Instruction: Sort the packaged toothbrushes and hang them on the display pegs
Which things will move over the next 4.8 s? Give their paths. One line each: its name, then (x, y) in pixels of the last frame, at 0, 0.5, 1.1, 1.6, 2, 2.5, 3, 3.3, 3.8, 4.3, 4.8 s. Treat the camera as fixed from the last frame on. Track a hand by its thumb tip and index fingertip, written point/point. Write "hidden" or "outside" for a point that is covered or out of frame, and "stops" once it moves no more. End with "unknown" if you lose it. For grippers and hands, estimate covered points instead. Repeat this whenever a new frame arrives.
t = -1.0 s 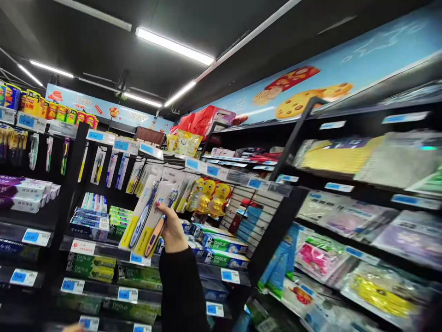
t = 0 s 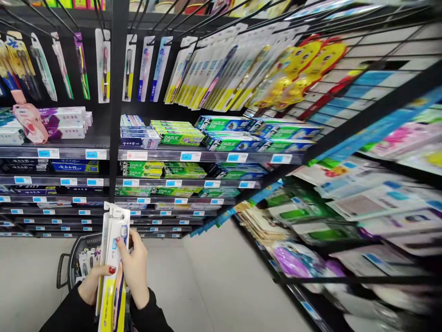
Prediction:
bunch of packaged toothbrushes: (112, 272) (75, 282) (65, 297) (61, 299) (68, 300) (73, 295) (74, 282) (76, 282) (75, 282) (73, 282) (77, 285)
packaged purple toothbrush: (117, 274) (121, 300) (131, 296) (104, 286) (98, 285) hidden hidden hidden hidden hidden hidden
packaged dark blue toothbrush: hidden hidden hidden hidden hidden hidden (113, 296) (125, 283) (123, 288) (115, 283) (101, 283)
left hand: (115, 269)/(122, 251) (79, 278)/(94, 266) (67, 292)/(81, 280) (61, 300)/(83, 273) (69, 302)/(86, 287) (77, 294)/(86, 278) (74, 285)/(85, 265) (75, 284)/(85, 263) (75, 285)/(84, 266) (70, 290)/(82, 267) (72, 299)/(88, 278)
right hand: (120, 238)/(122, 232) (122, 255)/(118, 246) (119, 255)/(124, 248) (110, 261)/(113, 247) (104, 259)/(106, 254) (76, 284)/(81, 282) (109, 269)/(101, 270) (119, 258)/(117, 256) (121, 266)/(116, 268) (115, 268)/(121, 279) (105, 265)/(103, 269)

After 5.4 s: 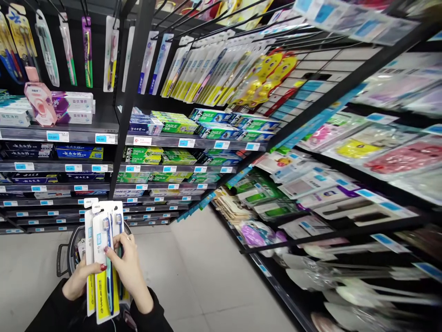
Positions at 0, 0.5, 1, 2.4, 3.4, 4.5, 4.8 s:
bunch of packaged toothbrushes: (104, 260) (94, 249) (99, 256) (103, 263) (96, 255) (110, 257) (111, 255)
packaged blue toothbrush: hidden (150, 258) (156, 234) (124, 262) (157, 260) (126, 253) (125, 251)
left hand: (104, 264)/(108, 243) (94, 255)/(100, 246) (98, 261)/(104, 253) (97, 272)/(112, 252) (97, 255)/(96, 250) (111, 260)/(97, 233) (109, 257)/(100, 234)
right hand: (109, 247)/(113, 249) (144, 236)/(140, 238) (152, 218)/(151, 219) (126, 243)/(121, 240) (151, 238)/(151, 245) (121, 254)/(122, 243) (113, 253)/(121, 238)

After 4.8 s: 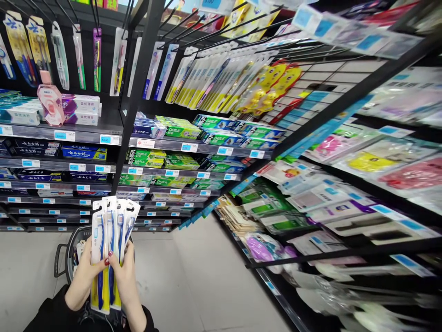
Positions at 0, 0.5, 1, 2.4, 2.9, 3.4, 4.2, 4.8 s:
bunch of packaged toothbrushes: (110, 252) (106, 261) (99, 254) (141, 255) (134, 227) (128, 222) (127, 243) (125, 249)
packaged blue toothbrush: (124, 249) (106, 270) (102, 263) hidden hidden hidden hidden hidden
packaged blue toothbrush: hidden hidden hidden hidden hidden hidden (177, 223) (156, 229)
left hand: (108, 253)/(100, 231) (110, 253)/(111, 242) (102, 240)/(107, 232) (139, 249)/(134, 246) (135, 225)/(122, 219) (125, 224)/(123, 220) (131, 237)/(119, 233) (127, 243)/(120, 231)
right hand: (112, 250)/(120, 236) (112, 248)/(115, 238) (113, 241)/(112, 247) (143, 217)/(140, 225) (144, 236)/(145, 232) (147, 251)/(138, 224) (191, 232)/(162, 231) (167, 240)/(150, 240)

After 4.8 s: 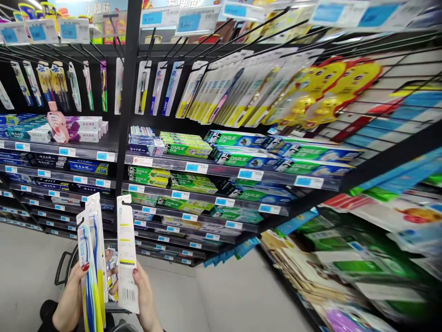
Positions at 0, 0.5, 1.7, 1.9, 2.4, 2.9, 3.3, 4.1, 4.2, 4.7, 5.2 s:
bunch of packaged toothbrushes: (92, 266) (103, 261) (95, 251) (95, 251) (104, 257) (100, 259) (96, 245) (98, 260) (101, 260) (102, 246) (107, 256)
packaged blue toothbrush: (127, 254) (112, 253) (144, 253) (146, 249) (123, 257) hidden hidden hidden hidden hidden hidden
packaged dark blue toothbrush: hidden hidden (97, 253) (97, 253) (105, 271) (105, 270) (120, 272) (138, 267) (127, 270) (119, 248) hidden
left hand: (91, 260)/(96, 246) (101, 261)/(104, 249) (99, 243)/(98, 234) (99, 243)/(96, 235) (104, 259)/(110, 246) (106, 266)/(111, 255) (108, 265)/(113, 266) (108, 270)/(96, 251) (111, 269)/(99, 252) (109, 256)/(105, 248) (109, 266)/(111, 254)
right hand: (134, 268)/(120, 263) (117, 260)/(108, 258) (149, 251)/(132, 239) (152, 243)/(139, 234) (127, 255)/(115, 249) (118, 264)/(109, 253) (128, 258)/(128, 255) (134, 244)/(131, 234) (125, 244)/(121, 238) (110, 254)/(109, 244) (119, 249)/(112, 248)

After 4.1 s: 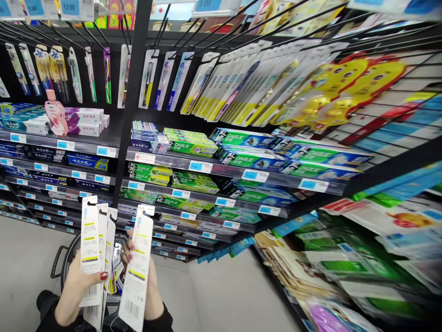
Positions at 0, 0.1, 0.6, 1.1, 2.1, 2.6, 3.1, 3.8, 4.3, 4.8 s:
bunch of packaged toothbrushes: (95, 258) (99, 258) (100, 245) (104, 254) (103, 260) (99, 264) (95, 267) (97, 269) (97, 271) (102, 268)
packaged dark blue toothbrush: (137, 267) (126, 269) (117, 247) hidden hidden hidden hidden hidden hidden hidden
packaged purple toothbrush: hidden hidden hidden hidden (103, 255) (126, 251) (141, 244) (151, 245) (151, 241) (114, 253)
packaged teal toothbrush: hidden hidden hidden hidden hidden (99, 264) (95, 267) (97, 269) (98, 273) (101, 272)
left hand: (106, 270)/(94, 249) (108, 269)/(97, 250) (107, 255)/(103, 246) (107, 265)/(109, 252) (104, 286)/(108, 251) (101, 256)/(96, 244) (95, 256)/(91, 247) (96, 257)/(93, 248) (98, 260)/(96, 250) (101, 257)/(103, 246)
right hand: (134, 244)/(130, 233) (124, 243)/(120, 236) (108, 253)/(107, 242) (118, 248)/(110, 246) (101, 263)/(102, 254) (126, 250)/(124, 241) (137, 248)/(142, 241) (151, 238)/(150, 235) (152, 239)/(151, 231) (120, 253)/(122, 237)

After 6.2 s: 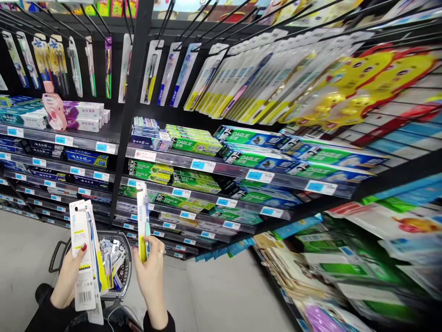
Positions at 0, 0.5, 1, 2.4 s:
packaged teal toothbrush: (143, 226) (130, 233) (105, 246) hidden
left hand: (88, 245)/(89, 240) (90, 247)/(91, 241) (84, 254)/(87, 242) (88, 252)/(92, 246)
right hand: (139, 248)/(142, 239) (127, 259)/(132, 248) (109, 269)/(101, 261) (137, 254)/(139, 252)

